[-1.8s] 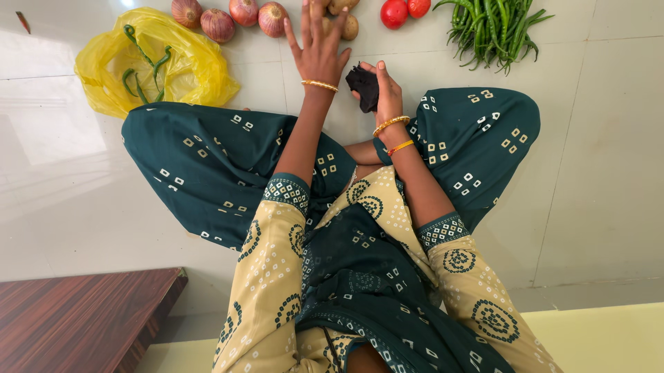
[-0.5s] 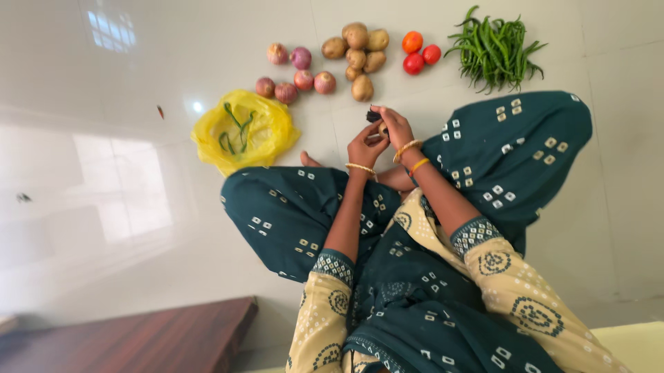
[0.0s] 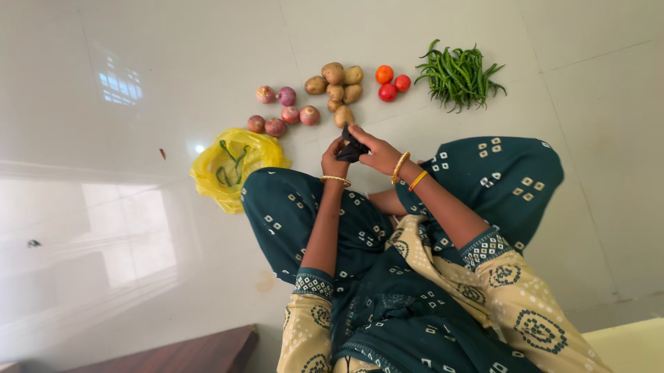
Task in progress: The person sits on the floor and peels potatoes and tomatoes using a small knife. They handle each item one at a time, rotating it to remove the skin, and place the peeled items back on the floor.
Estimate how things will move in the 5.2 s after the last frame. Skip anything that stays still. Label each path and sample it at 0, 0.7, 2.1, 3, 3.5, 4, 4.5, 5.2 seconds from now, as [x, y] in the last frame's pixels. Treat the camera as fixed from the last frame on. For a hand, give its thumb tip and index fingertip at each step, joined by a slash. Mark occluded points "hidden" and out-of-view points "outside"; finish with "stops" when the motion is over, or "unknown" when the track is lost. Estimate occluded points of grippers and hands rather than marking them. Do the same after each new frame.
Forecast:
small black cloth: [352, 148] [363, 156] [361, 150] [367, 145] [365, 143] [366, 146] [371, 142] [371, 143]
left hand: [351, 148]/[344, 134] [362, 153]/[354, 141] [368, 153]/[357, 142] [374, 157]/[362, 147] [373, 154]/[360, 145] [370, 155]/[363, 146] [371, 152]/[358, 140] [368, 151]/[356, 136]
right hand: [363, 156]/[350, 123] [369, 169]/[359, 139] [375, 153]/[359, 140] [381, 149]/[365, 134] [375, 146]/[364, 134] [379, 150]/[362, 138] [376, 148]/[369, 136] [377, 151]/[369, 140]

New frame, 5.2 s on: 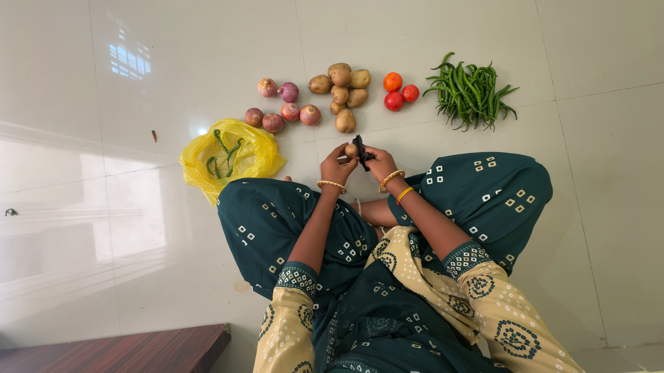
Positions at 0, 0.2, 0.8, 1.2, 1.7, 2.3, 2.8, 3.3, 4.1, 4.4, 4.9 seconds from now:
small black cloth: [361, 151] [362, 152] [359, 152] [354, 158] [354, 153] [353, 154] [361, 147] [345, 151] [355, 153] [357, 153] [345, 160]
small round potato: [351, 150] [351, 150] [352, 154] [351, 164] hidden hidden [352, 146] [340, 153] [343, 152] [348, 155] [342, 161]
left hand: [357, 159]/[347, 143] [358, 161]/[349, 143] [360, 163]/[349, 141] [352, 169]/[346, 152] [346, 159]/[338, 143] [347, 159]/[332, 149] [350, 155]/[340, 134] [347, 161]/[336, 142] [351, 156]/[338, 146] stops
right hand: [366, 160]/[359, 148] [367, 161]/[360, 150] [370, 160]/[359, 143] [361, 160]/[354, 148] [350, 159]/[349, 156] [355, 163]/[347, 161] [358, 158]/[351, 151] [352, 159]/[345, 142] [359, 164]/[352, 145] [360, 162]/[353, 148] [356, 172]/[346, 154]

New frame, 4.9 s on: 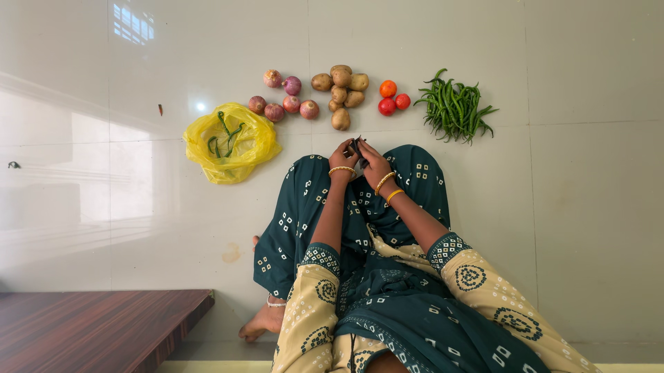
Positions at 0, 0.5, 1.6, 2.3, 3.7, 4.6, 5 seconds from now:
small black cloth: [357, 148] [362, 147] [363, 149] [367, 144] [358, 148] [367, 148] [372, 143]
small round potato: [351, 150] [355, 149] [356, 148] [360, 147] hidden [358, 150] [364, 144]

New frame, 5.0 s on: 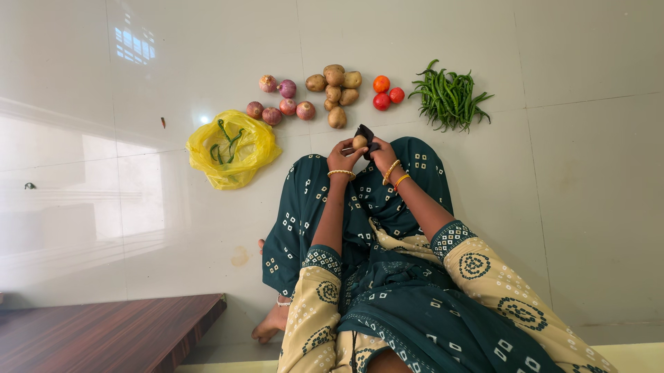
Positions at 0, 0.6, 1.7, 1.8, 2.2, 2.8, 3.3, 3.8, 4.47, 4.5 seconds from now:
small round potato: [359, 142] [359, 148] [356, 146] [358, 148] [356, 141] [341, 137] [322, 125] [330, 125] stops
left hand: [365, 149]/[353, 141] [366, 152]/[356, 147] [360, 150]/[352, 141] [362, 152]/[354, 140] [355, 150]/[347, 128] [348, 141]/[332, 127] [329, 130]/[311, 115] [335, 129]/[320, 109] [344, 131]/[326, 103] [344, 130]/[326, 103]
right hand: [370, 153]/[365, 147] [367, 149]/[363, 132] [363, 149]/[361, 134] [365, 149]/[361, 134] [371, 153]/[364, 138] [381, 149]/[371, 135] stops

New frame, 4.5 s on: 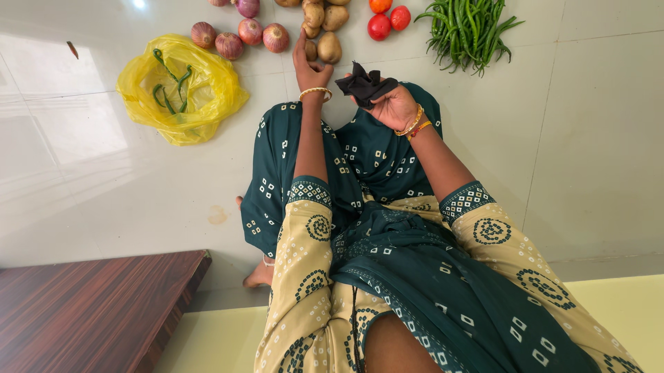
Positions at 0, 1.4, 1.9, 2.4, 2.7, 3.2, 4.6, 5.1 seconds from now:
small black cloth: [364, 85] [388, 99] [382, 66] [372, 58] [366, 60] [377, 59] [331, 89] [321, 109]
small round potato: [309, 51] [293, 57] stops
orange tomato: [380, 4] outside [339, 93] [354, 107] [363, 86] [372, 84] [322, 103] [320, 109]
left hand: [327, 68]/[304, 30] [387, 11]/outside [337, 92]/[328, 69] [348, 98]/[341, 83] [363, 80]/[350, 59] [380, 87]/[358, 59] [333, 107]/[317, 91] [332, 112]/[317, 95]
right hand: [375, 99]/[360, 80] [401, 80]/[383, 89] [391, 85]/[383, 61] [383, 74]/[372, 44] [373, 75]/[367, 62] [385, 67]/[373, 51] [337, 93]/[325, 79] [338, 110]/[324, 95]

